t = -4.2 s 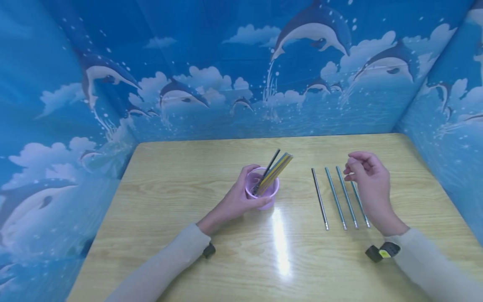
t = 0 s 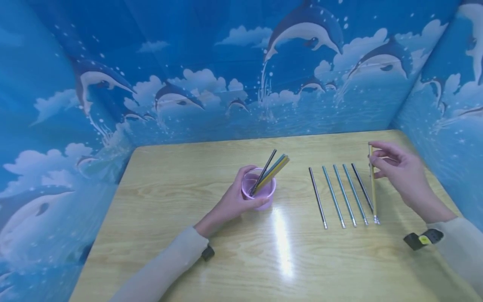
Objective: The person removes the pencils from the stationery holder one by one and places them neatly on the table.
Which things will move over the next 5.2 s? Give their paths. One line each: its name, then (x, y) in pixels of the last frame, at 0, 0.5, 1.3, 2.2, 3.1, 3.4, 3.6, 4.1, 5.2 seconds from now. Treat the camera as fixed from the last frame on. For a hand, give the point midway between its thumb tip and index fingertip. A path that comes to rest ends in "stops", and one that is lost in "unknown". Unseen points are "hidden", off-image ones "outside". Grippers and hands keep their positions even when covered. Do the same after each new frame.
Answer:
yellow pencil: (373, 183) (379, 189) (376, 192) stops
yellow pencil: (272, 174) (272, 174) (272, 174) (272, 174) (272, 174) (272, 174) (272, 174) (272, 174) (291, 162)
right hand: (370, 150) (368, 159) (362, 165) (367, 160) (328, 155) (307, 161) (294, 166) (281, 169) (307, 151)

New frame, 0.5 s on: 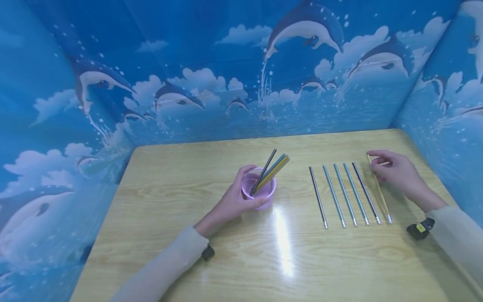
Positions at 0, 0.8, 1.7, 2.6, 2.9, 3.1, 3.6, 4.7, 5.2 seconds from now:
yellow pencil: (272, 174) (272, 174) (272, 174) (272, 174) (272, 174) (272, 174) (272, 174) (291, 162) (311, 157)
right hand: (369, 159) (363, 164) (368, 159) (329, 155) (307, 161) (294, 166) (281, 169) (307, 150) (326, 140)

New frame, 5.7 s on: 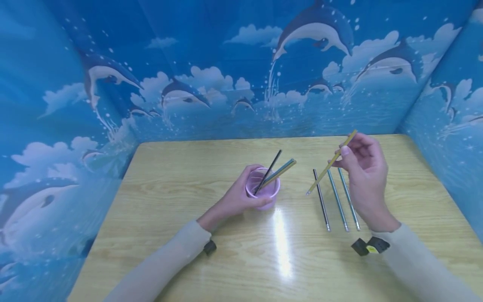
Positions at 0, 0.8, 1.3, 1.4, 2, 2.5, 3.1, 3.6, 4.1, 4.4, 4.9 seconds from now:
yellow pencil: (331, 163) (358, 177) (384, 186) (388, 188) (396, 196) (390, 198) (389, 198) (395, 201) stops
right hand: (345, 142) (362, 151) (381, 159) (383, 161) (385, 169) (379, 172) (379, 173) (382, 165) (370, 159) (352, 160) (311, 165)

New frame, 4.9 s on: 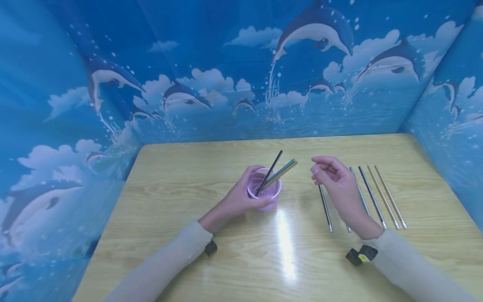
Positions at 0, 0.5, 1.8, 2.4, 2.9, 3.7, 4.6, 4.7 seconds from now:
yellow pencil: (280, 174) (279, 176) (315, 160) (342, 167) (365, 178) (406, 194) (401, 196) (400, 196)
right hand: (312, 165) (288, 170) (333, 145) (358, 143) (376, 151) (395, 164) (390, 170) (390, 170)

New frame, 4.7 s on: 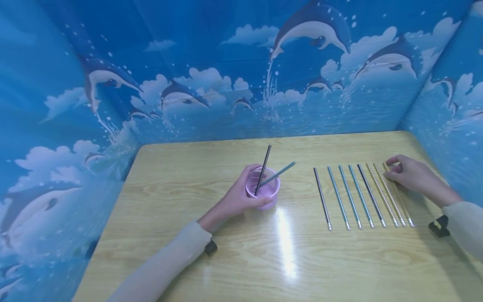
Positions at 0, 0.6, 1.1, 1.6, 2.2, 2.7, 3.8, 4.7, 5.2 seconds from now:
teal pencil: (278, 174) (278, 174) (278, 174) (278, 174) (278, 174) (278, 174) (278, 175) (322, 157) (349, 165)
right hand: (388, 168) (389, 167) (390, 166) (394, 159) (369, 156) (336, 156) (289, 168) (344, 136) (364, 134)

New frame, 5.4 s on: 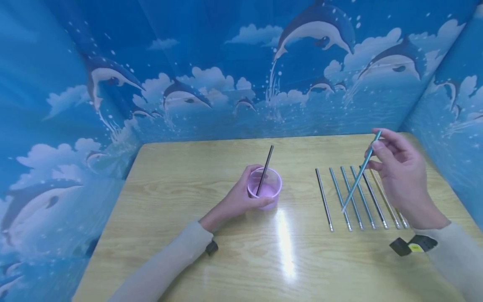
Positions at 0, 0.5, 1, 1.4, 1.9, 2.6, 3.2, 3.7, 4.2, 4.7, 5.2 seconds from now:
teal pencil: (361, 171) (394, 183) (409, 191) (409, 195) stops
right hand: (374, 137) (389, 149) (395, 161) (398, 165) (397, 165) (398, 165) (394, 157) (362, 153) (322, 150) (279, 152) (268, 155)

